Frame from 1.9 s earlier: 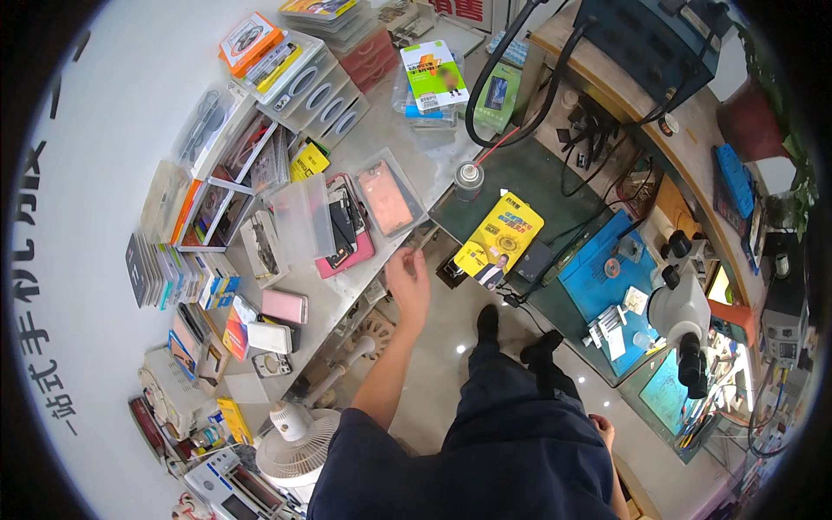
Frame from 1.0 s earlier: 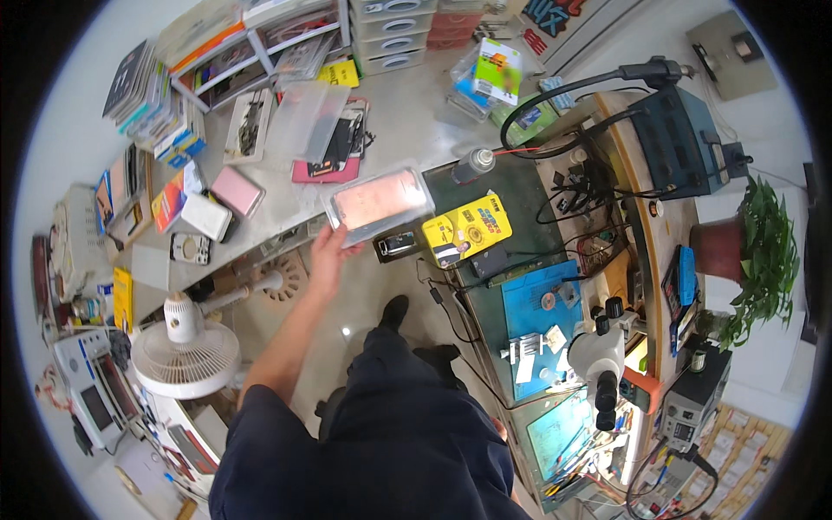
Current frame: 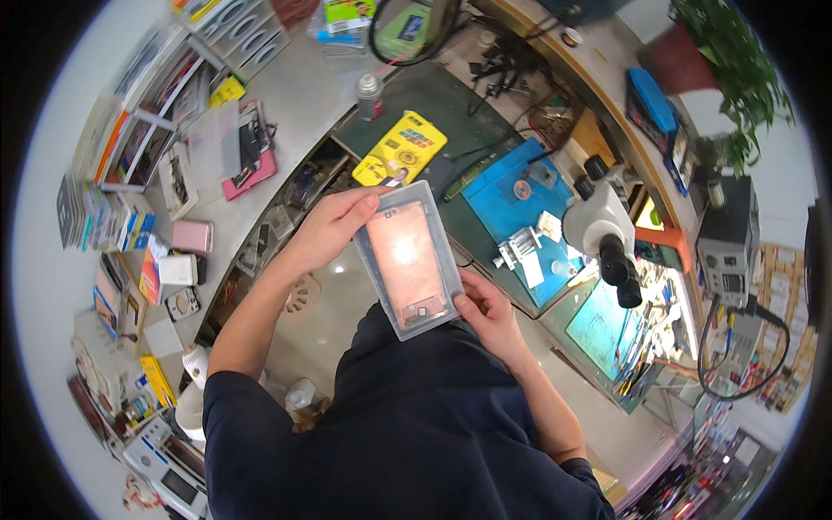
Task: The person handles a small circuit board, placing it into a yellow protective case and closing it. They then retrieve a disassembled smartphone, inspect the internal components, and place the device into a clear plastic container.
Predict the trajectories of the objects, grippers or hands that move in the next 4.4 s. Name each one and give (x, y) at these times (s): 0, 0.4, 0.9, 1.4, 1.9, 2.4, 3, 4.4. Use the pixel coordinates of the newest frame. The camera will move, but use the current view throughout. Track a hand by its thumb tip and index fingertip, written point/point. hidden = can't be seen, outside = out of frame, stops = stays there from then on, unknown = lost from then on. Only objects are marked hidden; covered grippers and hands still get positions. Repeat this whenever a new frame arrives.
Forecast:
clear plastic hinged box: (408, 259) (461, 261) (493, 278) (555, 336) (588, 348) (587, 345) (590, 347) (622, 357)
copper-backed phone screen: (407, 263) (454, 264) (487, 280) (551, 336) (583, 348) (579, 342) (581, 343) hidden
left hand: (377, 200)/(391, 196) (435, 198)/(443, 197) (458, 250)/(456, 220) (535, 309)/(528, 295) (572, 326)/(566, 319) (570, 330)/(559, 310) (572, 329)/(562, 311) (584, 312)/(580, 310)
right hand: (457, 299)/(455, 270) (482, 309)/(483, 281) (506, 318)/(506, 294) (552, 363)/(553, 349) (582, 366)/(582, 356) (556, 366)/(552, 362) (563, 357)/(553, 354) (601, 364)/(606, 359)

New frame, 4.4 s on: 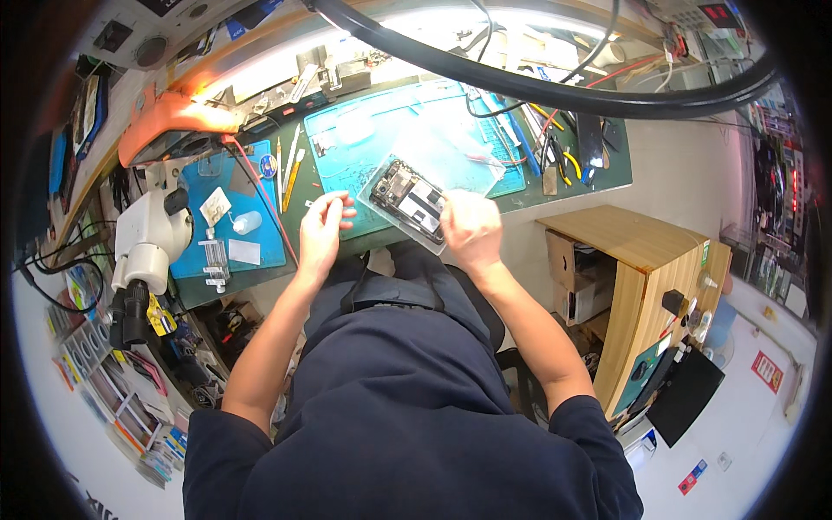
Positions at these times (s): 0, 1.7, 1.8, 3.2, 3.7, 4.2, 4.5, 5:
copper-backed phone screen: hidden (408, 234) (406, 236) (396, 241) (340, 235) (341, 218) stops
disassembled smartphone chassis: (408, 200) (408, 200) (408, 200) (408, 200) (408, 200) (408, 200) (414, 201) (438, 194)
left hand: (339, 200)/(348, 193) (391, 261)/(397, 248) (389, 265)/(394, 251) (393, 262)/(398, 259) (334, 253)/(340, 242) (340, 240)/(327, 233) (345, 240)/(329, 232) (348, 235)/(327, 223)
right hand: (449, 209)/(451, 196) (430, 250)/(425, 241) (426, 251)/(421, 243) (423, 252)/(422, 247) (432, 225)/(431, 193) (426, 230)/(425, 190) (429, 222)/(426, 191) (454, 198)/(449, 180)

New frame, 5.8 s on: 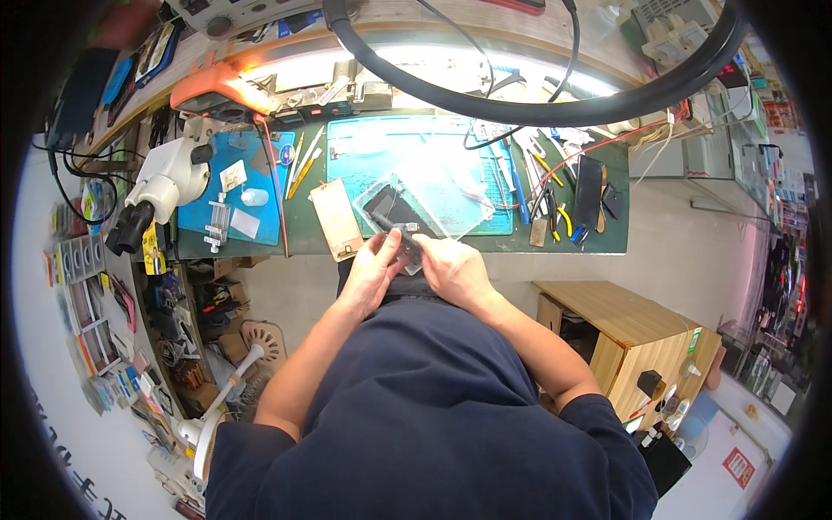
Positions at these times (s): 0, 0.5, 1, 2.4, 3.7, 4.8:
disassembled smartphone chassis: (410, 247) (409, 247) (423, 236) (426, 238) (412, 251) (447, 232)
left hand: (394, 231)/(395, 230) (391, 259)/(396, 241) (389, 252)/(400, 224) (390, 251)/(395, 230) (400, 258)/(407, 247) (372, 247)/(376, 241)
right hand: (426, 258)/(419, 239) (414, 290)/(410, 251) (424, 279)/(421, 233) (428, 274)/(430, 229) unknown

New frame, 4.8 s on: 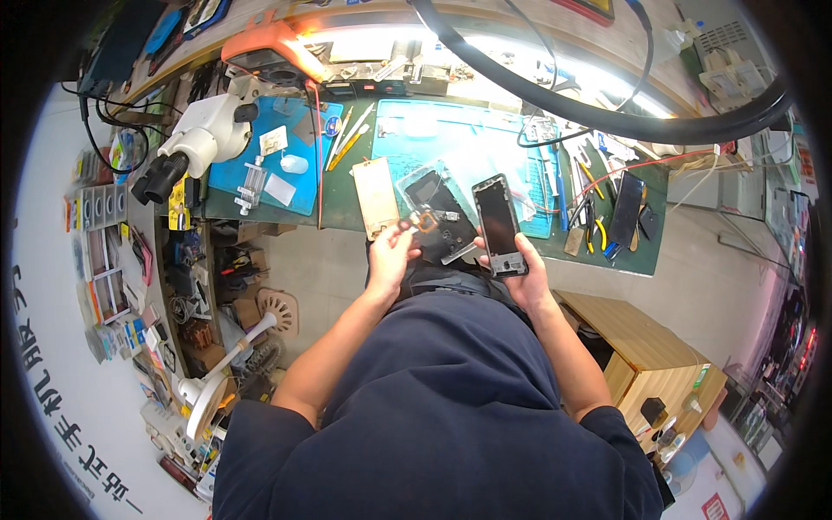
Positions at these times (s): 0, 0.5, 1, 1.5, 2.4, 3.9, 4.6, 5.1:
disassembled smartphone chassis: (498, 225) (514, 222) (512, 225) (499, 231) (489, 241) (492, 243) (478, 227) (435, 202)
small circuit board with camera: (424, 221) (423, 192) (423, 191) (431, 188) (431, 188) (431, 188) (431, 188) hidden
left hand: (408, 231)/(412, 225) (415, 198)/(407, 188) (415, 198)/(404, 181) (426, 206)/(420, 188) (443, 221)/(439, 202) (441, 221)/(441, 199) (415, 237)/(412, 228) (362, 236)/(365, 238)
right hand: (519, 234)/(492, 224) (536, 231)/(509, 218) (533, 233)/(504, 220) (539, 231)/(488, 223) (531, 238)/(477, 233) (531, 235)/(478, 230) (475, 259)/(490, 225) (432, 236)/(446, 204)

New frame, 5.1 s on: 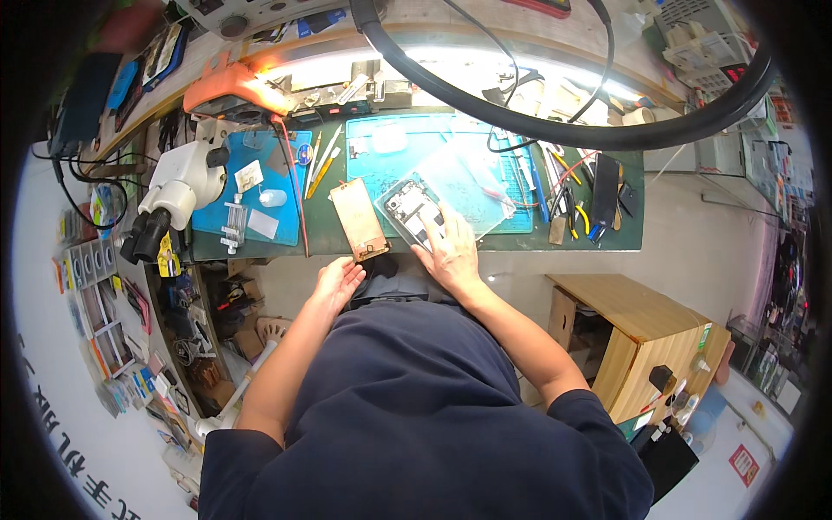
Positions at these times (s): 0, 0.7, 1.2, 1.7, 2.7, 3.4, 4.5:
copper-backed phone screen: (359, 220) (351, 215) (355, 224) (402, 259) (401, 245) (388, 240) (409, 221)
left hand: (350, 256)/(353, 258) (363, 252)/(368, 258) (362, 269)/(367, 265) (378, 256)/(378, 248) (365, 236)/(375, 230) (374, 238)/(378, 219) (403, 260)/(402, 222)
right hand: (418, 248)/(427, 215) (428, 254)/(429, 231) (399, 246)/(400, 228) (424, 270)/(420, 257) (440, 250)/(428, 238) (436, 261)/(423, 249) (431, 262)/(425, 251)

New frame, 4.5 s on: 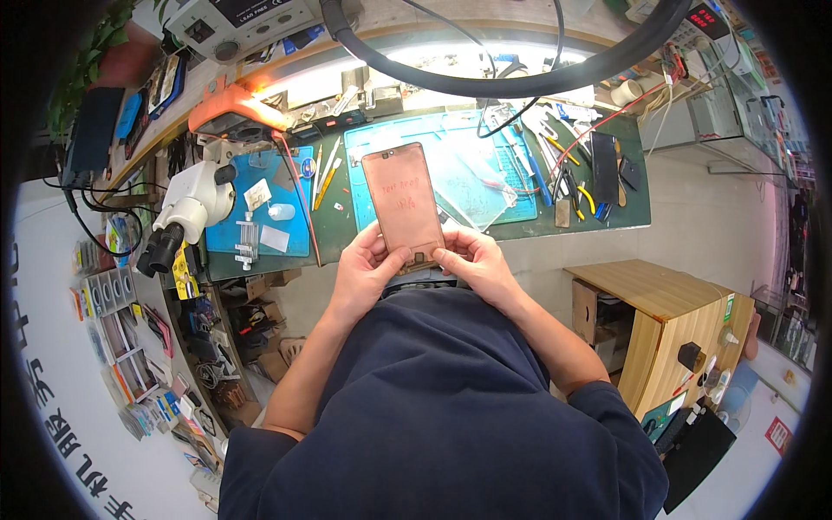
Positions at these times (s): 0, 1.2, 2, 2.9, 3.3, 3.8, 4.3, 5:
copper-backed phone screen: (404, 208) (410, 216) (406, 223) (424, 222) stops
left hand: (408, 252)/(404, 217) (406, 242)/(410, 226) (398, 241)/(393, 228) (401, 253)/(399, 248) (402, 253)/(400, 248) (402, 252)/(398, 246) (423, 261)/(422, 248) (418, 260)/(420, 253)
right hand: (436, 253)/(429, 243) (440, 240)/(432, 237) (437, 254)/(436, 242) (457, 228)/(456, 219) (456, 231)/(457, 221) (482, 222)/(481, 207) (505, 208)/(511, 205) (511, 198)/(515, 191)

